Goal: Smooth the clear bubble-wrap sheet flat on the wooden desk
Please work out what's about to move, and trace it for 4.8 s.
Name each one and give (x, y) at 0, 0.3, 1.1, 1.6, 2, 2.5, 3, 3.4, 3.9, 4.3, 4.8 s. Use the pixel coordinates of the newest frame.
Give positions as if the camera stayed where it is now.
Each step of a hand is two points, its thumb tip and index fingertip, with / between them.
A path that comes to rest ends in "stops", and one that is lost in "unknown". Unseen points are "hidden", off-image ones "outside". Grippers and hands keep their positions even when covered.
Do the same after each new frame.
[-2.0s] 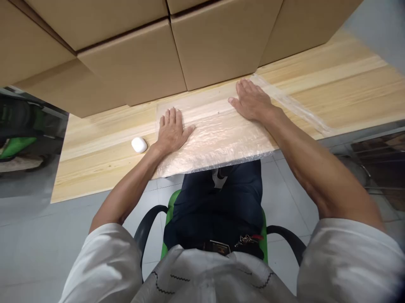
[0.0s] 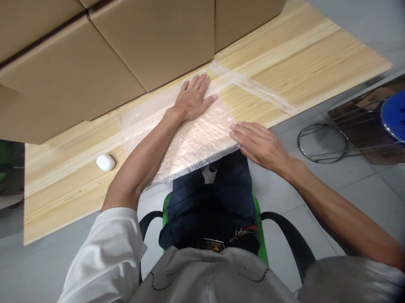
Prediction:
left hand: (220, 95)/(216, 76) (221, 94)/(216, 77) (222, 93)/(215, 74) (218, 95)/(210, 78) (219, 88)/(212, 73) (199, 133)/(192, 112) (186, 141)/(179, 119) (188, 143)/(184, 120) (166, 158)/(162, 134) (174, 155)/(171, 139) (183, 171)/(181, 145)
right hand: (239, 144)/(224, 135) (239, 142)/(227, 139) (238, 143)/(229, 144) (240, 144)/(231, 146) (241, 145)/(230, 138) (204, 148)/(194, 126) (215, 134)/(210, 112) (197, 123)/(191, 102) unknown

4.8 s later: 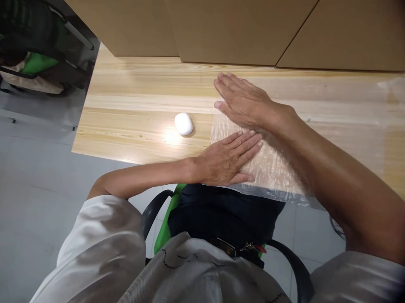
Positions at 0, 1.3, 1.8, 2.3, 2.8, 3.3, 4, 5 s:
clear bubble-wrap sheet: (288, 145) (290, 144) (287, 140) (283, 143) (290, 146) (285, 141) (281, 139) (286, 133)
left hand: (250, 177)/(265, 148) (237, 188)/(258, 178) (233, 183)/(258, 178) (233, 182)/(259, 177) (247, 175)/(260, 138) (247, 166)/(249, 126) (246, 166)/(246, 126) (250, 155)/(245, 116)
right hand: (213, 103)/(209, 84) (207, 103)/(202, 76) (205, 99)/(207, 76) (260, 122)/(263, 90) (249, 142)/(248, 109) (290, 148)/(298, 114) (308, 144)/(315, 110) (322, 109)/(334, 87)

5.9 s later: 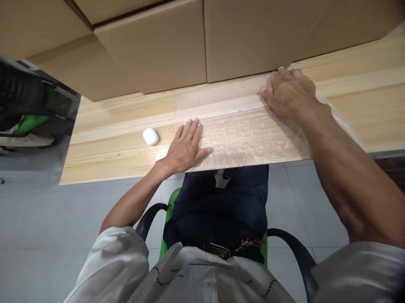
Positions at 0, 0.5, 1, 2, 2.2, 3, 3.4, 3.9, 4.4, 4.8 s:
clear bubble-wrap sheet: (239, 128) (236, 127) (238, 128) (231, 126) (231, 124) (233, 125) (236, 126) (235, 126) (235, 123) (234, 122)
left hand: (209, 151)/(202, 125) (210, 148)/(203, 123) (210, 145)/(202, 120) (206, 139)/(195, 115) (204, 141)/(194, 116) (206, 141)/(195, 117) (221, 145)/(216, 117) (291, 118)/(289, 100) (305, 116)/(288, 99) (300, 119)/(295, 97)
right hand: (261, 89)/(266, 81) (248, 118)/(249, 102) (250, 112)/(254, 97) (221, 142)/(222, 113) (241, 143)/(246, 112) (278, 156)/(285, 127) (316, 160)/(308, 135) (296, 157)/(292, 146) (295, 156)/(291, 154) (298, 156)/(291, 152)

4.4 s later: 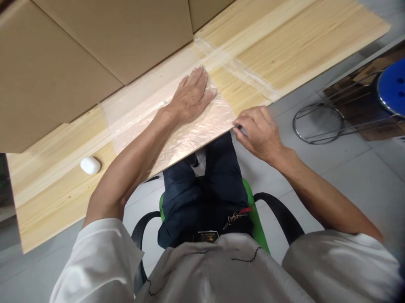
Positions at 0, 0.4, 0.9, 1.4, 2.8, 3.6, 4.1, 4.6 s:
left hand: (220, 89)/(213, 74) (222, 92)/(216, 70) (225, 98)/(218, 71) (224, 104)/(218, 66) (225, 100)/(218, 69) (224, 95)/(211, 75) (219, 93)/(207, 70) (215, 85)/(211, 66)
right hand: (233, 127)/(230, 126) (234, 127)/(230, 125) (234, 129)/(230, 123) (235, 128)/(229, 132) (245, 134)/(239, 135) (231, 125)/(229, 141) stops

